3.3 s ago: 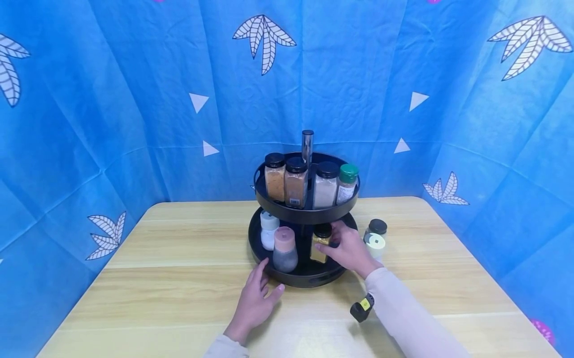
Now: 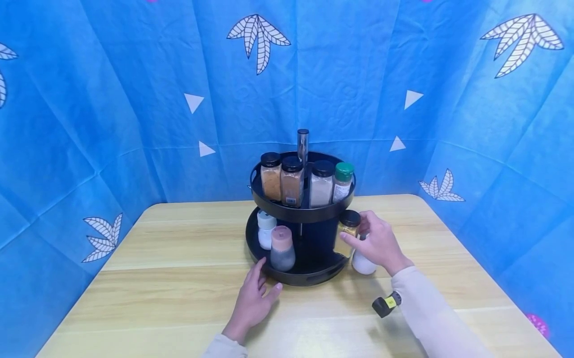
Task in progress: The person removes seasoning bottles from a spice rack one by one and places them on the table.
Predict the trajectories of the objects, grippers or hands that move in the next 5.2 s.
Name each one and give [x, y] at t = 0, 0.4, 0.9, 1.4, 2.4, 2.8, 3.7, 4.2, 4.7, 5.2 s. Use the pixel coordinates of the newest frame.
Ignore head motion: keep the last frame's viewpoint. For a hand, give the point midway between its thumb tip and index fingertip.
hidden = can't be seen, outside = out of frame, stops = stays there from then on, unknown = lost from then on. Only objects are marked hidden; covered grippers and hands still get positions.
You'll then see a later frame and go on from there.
black-capped jar of yellow spice: [346, 234] [351, 232] [355, 229] [357, 224] [369, 218] [376, 219] [392, 222] [398, 224] [399, 227] [398, 235]
right hand: [346, 229] [351, 226] [356, 224] [359, 219] [370, 212] [378, 212] [393, 214] [400, 217] [402, 221] [399, 229]

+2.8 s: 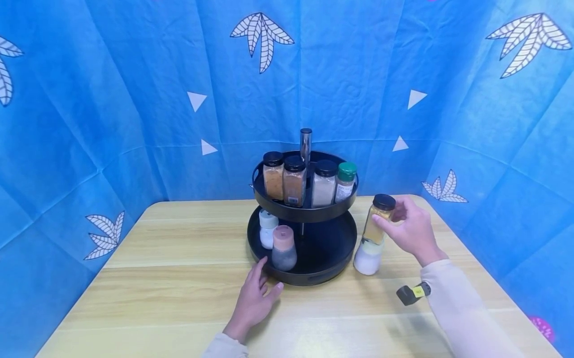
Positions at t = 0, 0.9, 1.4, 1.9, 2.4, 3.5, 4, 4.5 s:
black-capped jar of yellow spice: [378, 220] [395, 222] [401, 225] [402, 228] [400, 235] [394, 248] stops
right hand: [380, 212] [396, 215] [403, 218] [405, 222] [402, 230] [395, 242] stops

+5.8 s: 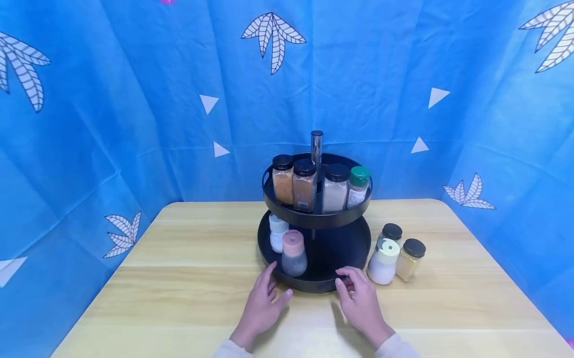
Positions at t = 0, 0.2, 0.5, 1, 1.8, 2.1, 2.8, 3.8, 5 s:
pink-capped shaker: [293, 253] [293, 253] [293, 253] [293, 253] [294, 252] [294, 252] [294, 249] [293, 245] [284, 245]

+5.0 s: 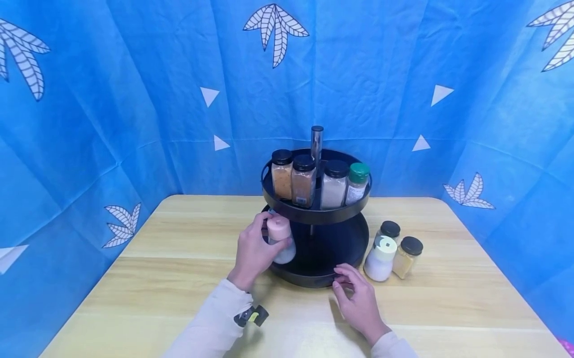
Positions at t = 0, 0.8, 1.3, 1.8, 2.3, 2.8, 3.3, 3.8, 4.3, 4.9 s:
pink-capped shaker: [282, 240] [271, 235] [263, 232] [257, 230] [250, 230] [243, 231] [239, 232] [239, 238] [241, 241] [242, 245]
left hand: [278, 228] [267, 225] [259, 222] [253, 220] [245, 220] [238, 221] [234, 222] [235, 228] [236, 232] [238, 235]

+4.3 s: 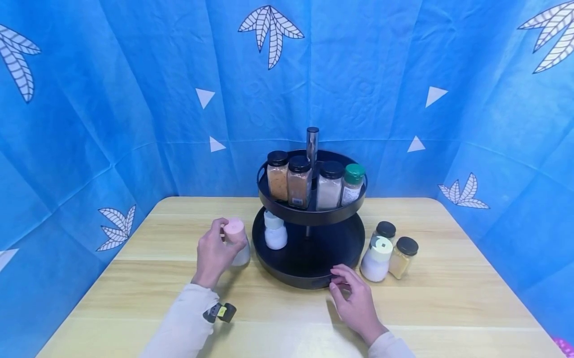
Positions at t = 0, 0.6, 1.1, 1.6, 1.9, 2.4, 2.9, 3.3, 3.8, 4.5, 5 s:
left hand: [232, 233] [234, 237] [235, 237] [235, 238] [235, 238] [236, 228] [254, 216] [267, 212] [272, 216] stops

